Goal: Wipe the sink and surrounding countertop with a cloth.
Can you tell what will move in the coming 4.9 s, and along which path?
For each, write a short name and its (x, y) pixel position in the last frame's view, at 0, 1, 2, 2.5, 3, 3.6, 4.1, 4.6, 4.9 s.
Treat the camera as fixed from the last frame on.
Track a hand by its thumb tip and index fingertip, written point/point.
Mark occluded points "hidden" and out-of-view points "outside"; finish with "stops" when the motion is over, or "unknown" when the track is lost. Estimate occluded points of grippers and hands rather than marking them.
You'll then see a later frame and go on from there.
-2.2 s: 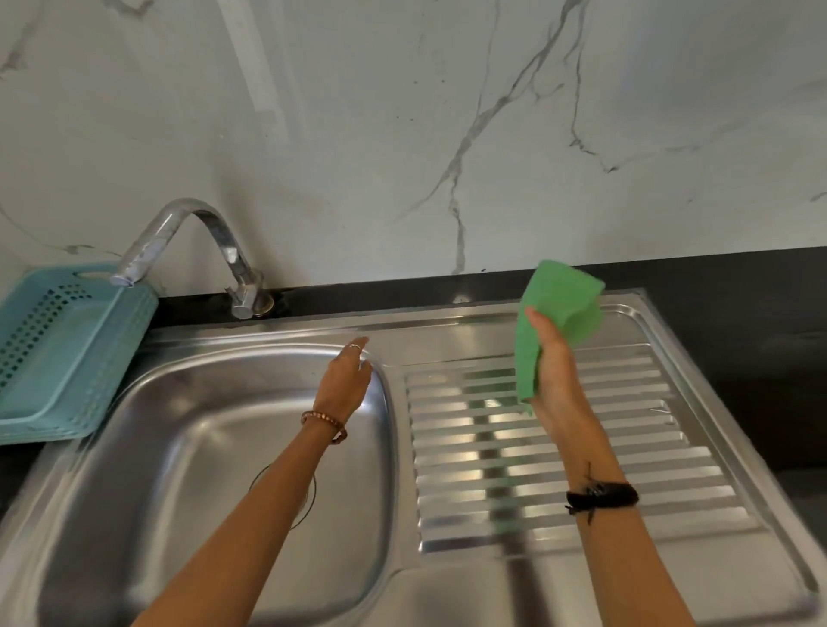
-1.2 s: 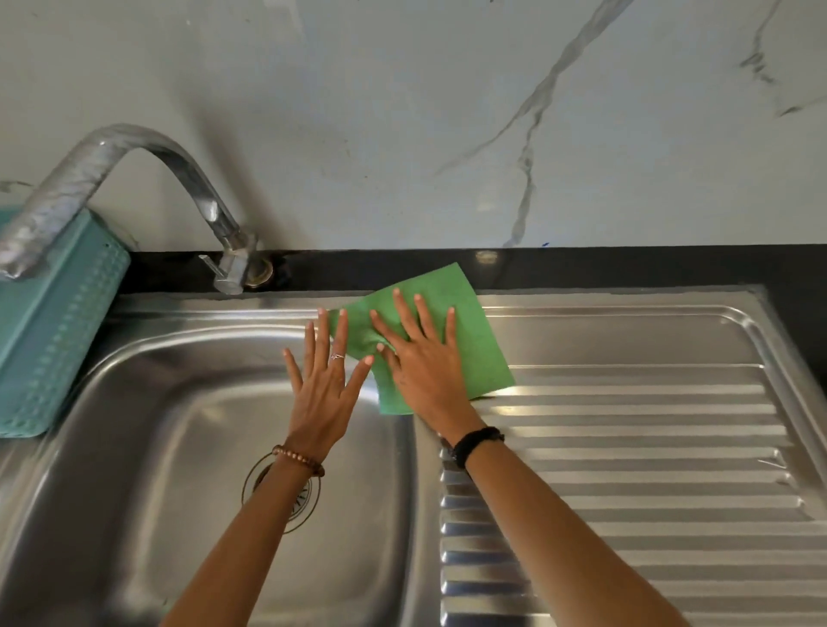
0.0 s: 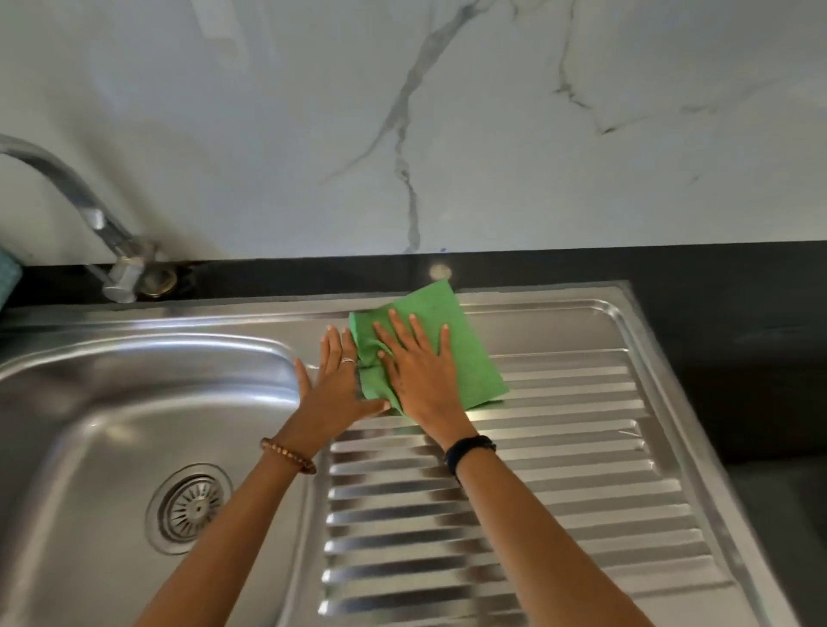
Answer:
green cleaning cloth: (426, 349) (588, 355) (631, 418) (616, 374) (558, 376) (358, 381) (446, 411) (598, 413) (468, 415)
left hand: (391, 397)/(345, 326) (522, 402)/(489, 328) (565, 427)/(514, 364) (482, 479)/(407, 401) (429, 468)/(374, 401) (338, 446)/(296, 405) (455, 520)/(401, 439) (496, 532)/(448, 443) (474, 512)/(424, 436)
right hand: (383, 352)/(378, 320) (571, 338)/(575, 310) (605, 402)/(613, 366) (593, 360)/(599, 329) (542, 354)/(571, 336) (323, 385)/(320, 345) (420, 411)/(406, 376) (562, 402)/(562, 363) (432, 418)/(424, 378)

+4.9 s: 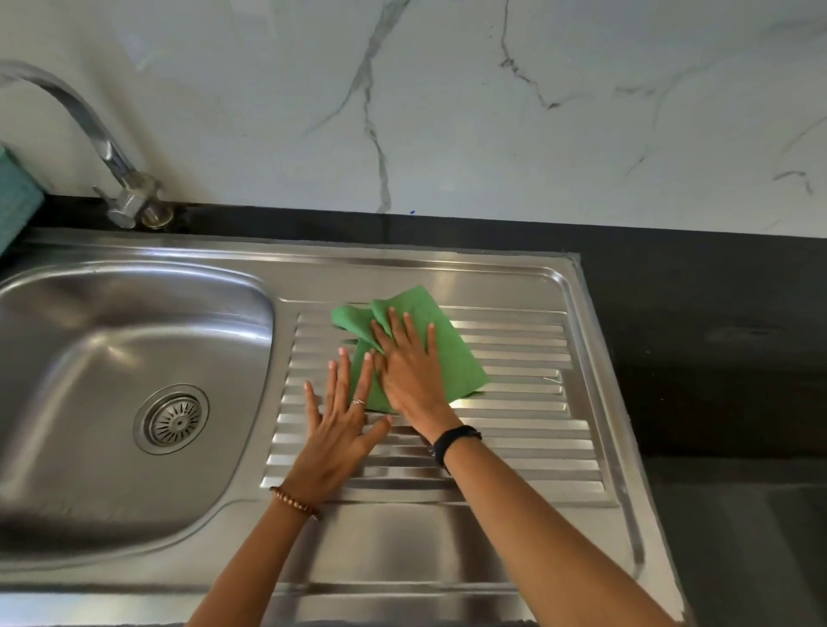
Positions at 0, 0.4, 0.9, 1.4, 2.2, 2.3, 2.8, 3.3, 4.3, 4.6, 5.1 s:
green cleaning cloth: (411, 350) (549, 365) (550, 377) (502, 381) (333, 404) (377, 406) (561, 408) (568, 417) (386, 433) (545, 432) (581, 462)
left hand: (394, 417)/(362, 355) (477, 443)/(463, 374) (478, 450)/(466, 380) (332, 464)/(292, 400) (314, 458)/(257, 409) (351, 470)/(293, 414) (458, 521)/(414, 427) (419, 514)/(375, 430) (376, 516)/(309, 445) (439, 511)/(404, 441) (441, 532)/(400, 445)
right hand: (378, 349)/(377, 316) (537, 353)/(540, 326) (540, 360)/(555, 333) (476, 361)/(500, 342) (295, 410)/(295, 374) (343, 408)/(343, 374) (535, 397)/(545, 364) (540, 403)/(555, 377) (347, 442)/(341, 404) (508, 428)/(507, 390) (541, 449)/(555, 411)

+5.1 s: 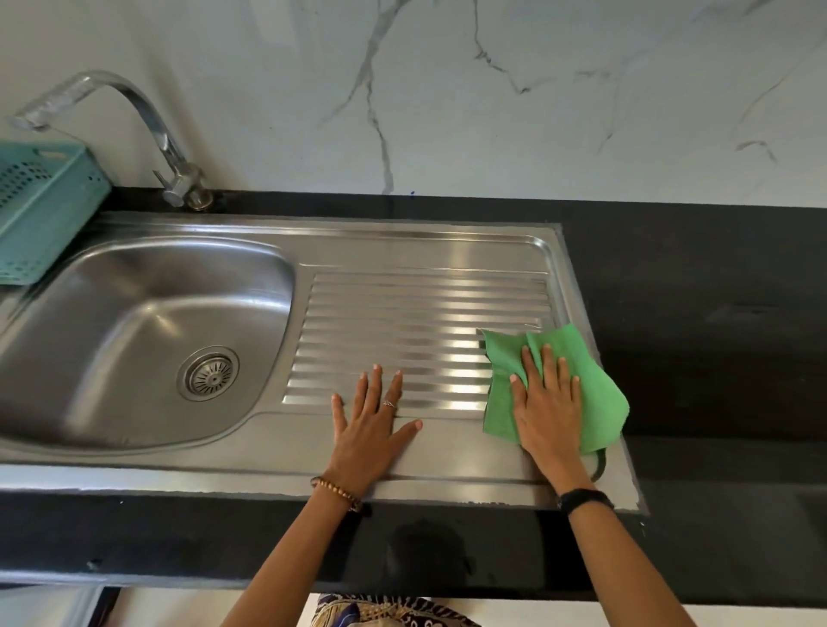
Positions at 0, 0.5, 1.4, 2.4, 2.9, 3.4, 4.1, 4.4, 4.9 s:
green cleaning cloth: (553, 388) (415, 368) (527, 392) (560, 423) (365, 391) (334, 413) (556, 426) (559, 445) (535, 454)
left hand: (423, 421)/(394, 366) (338, 438)/(272, 375) (408, 455)/(381, 386) (399, 452)/(364, 388) (307, 439)/(259, 379) (281, 444)/(252, 374) (416, 474)/(405, 414) (409, 472)/(391, 407) (322, 484)/(304, 423)
right hand: (518, 378)/(531, 348) (374, 361)/(383, 330) (498, 389)/(498, 354) (528, 424)/(524, 397) (328, 416)/(321, 379) (291, 449)/(278, 416) (529, 436)/(523, 396) (537, 475)/(525, 441) (515, 473)/(487, 438)

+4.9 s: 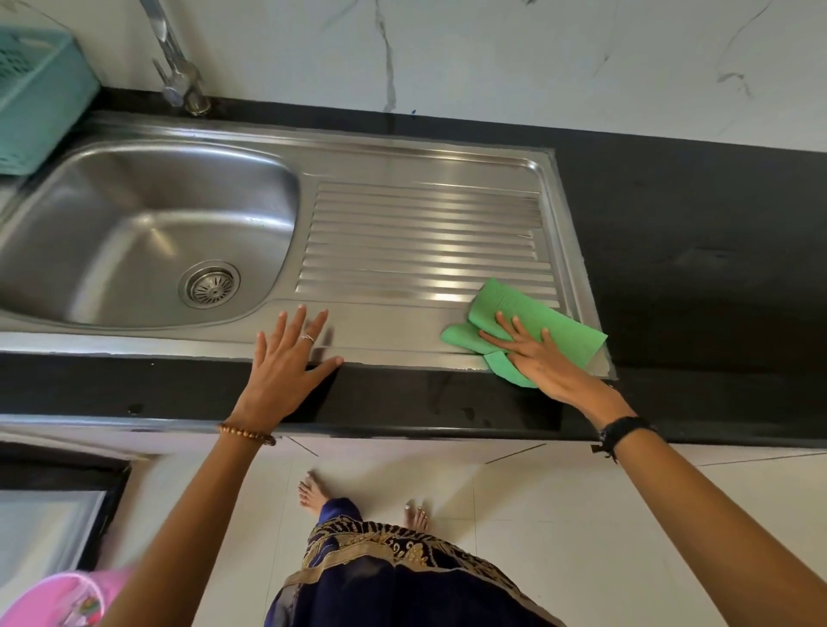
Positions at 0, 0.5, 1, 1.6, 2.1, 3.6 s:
green cleaning cloth: (525, 334) (329, 315) (393, 330) (146, 328) (147, 332) (1, 323)
left hand: (337, 355)/(319, 303) (253, 359)/(232, 317) (210, 345)/(204, 305) (63, 331)/(66, 288) (19, 310)/(29, 281) outside
right hand: (507, 351)/(484, 322) (319, 340)/(282, 332) (389, 358)/(353, 341) (121, 344)/(99, 323) (126, 345)/(103, 322) outside

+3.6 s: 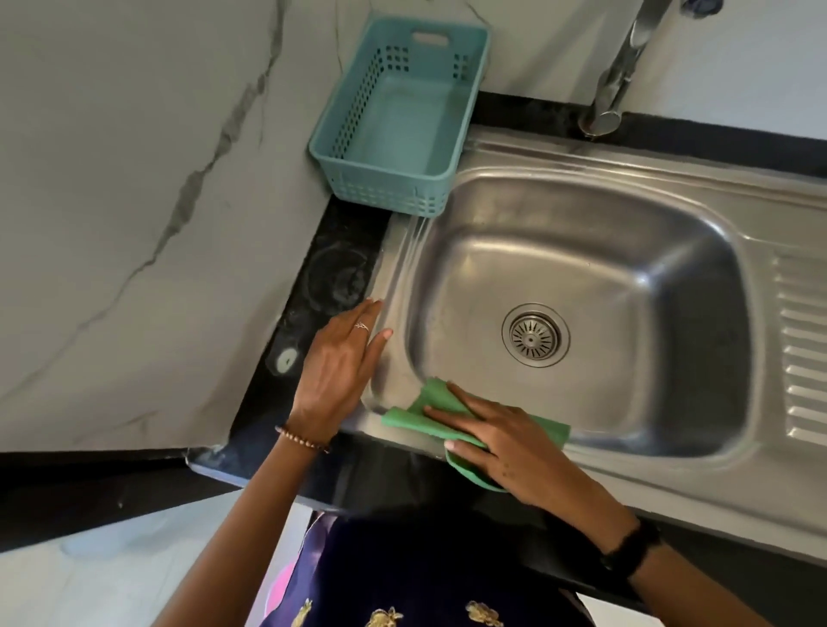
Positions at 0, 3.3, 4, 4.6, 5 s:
green cleaning cloth: (472, 430) (481, 397) (574, 424) (674, 316) (697, 349)
left hand: (384, 333)/(376, 303) (493, 418)/(463, 356) (654, 469)/(593, 377) (717, 473)/(662, 409) (729, 463)/(665, 414)
right hand: (445, 439)/(421, 403) (513, 406)/(516, 414) (627, 399)/(571, 399) (684, 352)/(689, 335) (712, 377)/(710, 370)

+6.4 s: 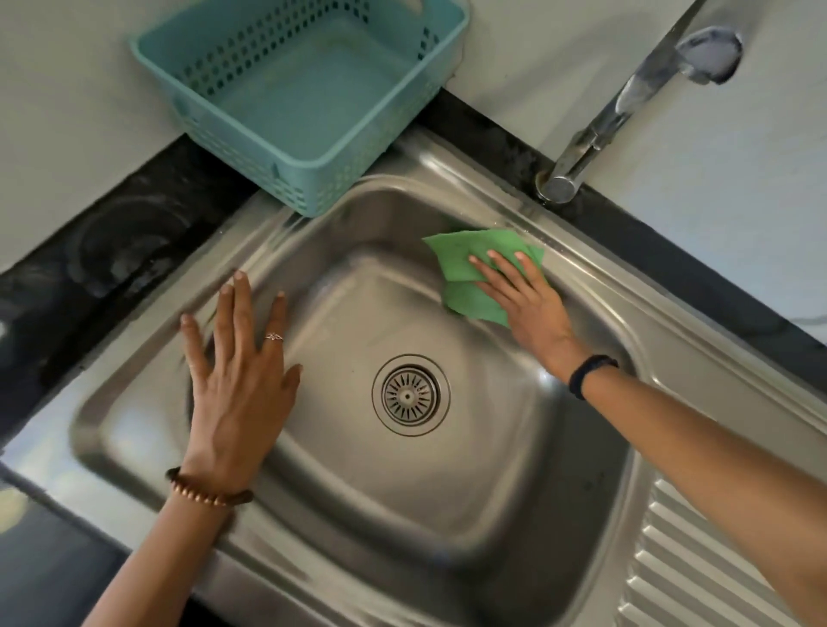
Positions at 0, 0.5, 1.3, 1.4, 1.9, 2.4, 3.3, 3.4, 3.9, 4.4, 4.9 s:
green cleaning cloth: (485, 270) (408, 217) (299, 305) (274, 346) (362, 448) (407, 510) (404, 560) (399, 563) (375, 480) (372, 417) (366, 364)
left hand: (288, 380)/(277, 302) (256, 375)/(255, 295) (228, 323)/(252, 262) (220, 318)/(251, 263) (217, 362)/(256, 347) (379, 443)/(415, 462) (364, 532)/(432, 452) (444, 580)/(467, 475) (350, 468)/(361, 425) (352, 374)/(338, 374) (334, 334)/(342, 315)
right hand: (502, 303)/(466, 278) (421, 256)/(382, 233) (275, 340)/(305, 254) (257, 379)/(279, 282) (391, 470)/(389, 351) (582, 473)/(465, 414) (483, 503)/(414, 497) (486, 519)/(402, 532) (394, 463)/(388, 444) (392, 411)/(387, 396) (382, 374)/(399, 337)

